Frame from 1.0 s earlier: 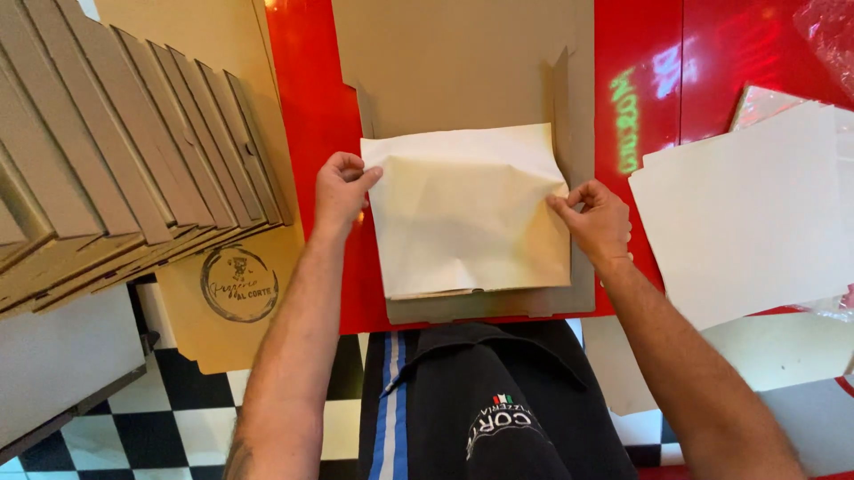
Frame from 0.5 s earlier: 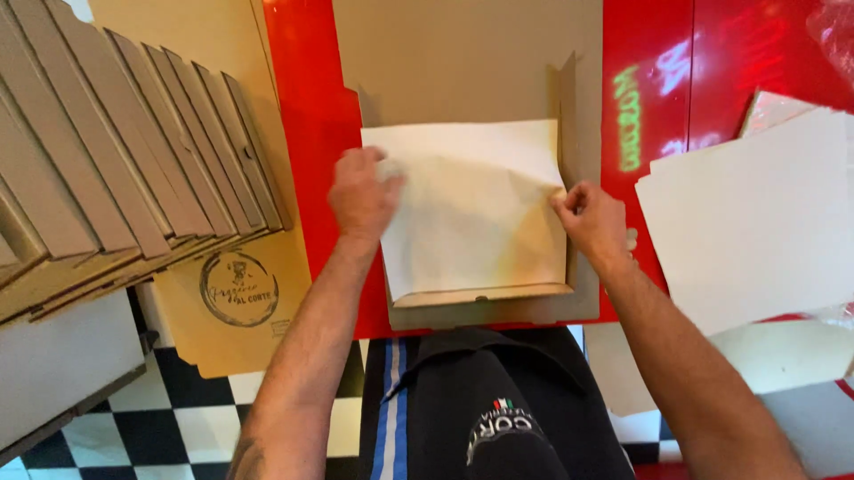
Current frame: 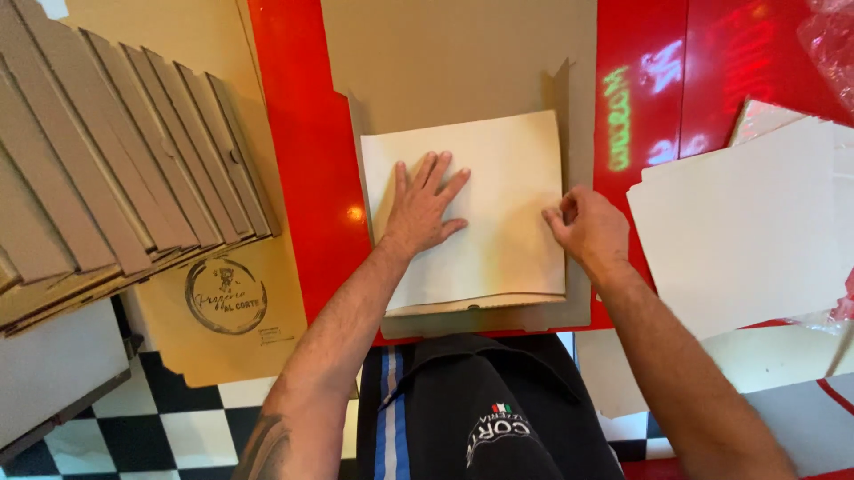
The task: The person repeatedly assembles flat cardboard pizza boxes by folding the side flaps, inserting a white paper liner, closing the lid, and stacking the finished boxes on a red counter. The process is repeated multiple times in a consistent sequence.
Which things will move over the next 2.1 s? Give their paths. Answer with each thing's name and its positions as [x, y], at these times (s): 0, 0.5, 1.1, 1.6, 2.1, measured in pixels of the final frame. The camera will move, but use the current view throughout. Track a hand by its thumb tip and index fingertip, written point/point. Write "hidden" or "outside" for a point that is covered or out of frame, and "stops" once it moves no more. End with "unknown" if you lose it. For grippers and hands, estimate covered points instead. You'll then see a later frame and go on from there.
white paper liner: [468, 211] [466, 197] [466, 197] [466, 197] [463, 247]
open brown cardboard pizza box: [459, 115] [459, 115] [447, 133] [447, 162] [446, 156]
left hand: [463, 224]/[465, 172] [367, 132]/[362, 121] [336, 72]/[305, 55] [362, 99]/[347, 62] [338, 126]/[335, 131]
right hand: [546, 214]/[568, 211] [544, 104]/[557, 86] [541, 52]/[564, 32] [530, 75]/[538, 31] [565, 124]/[560, 118]

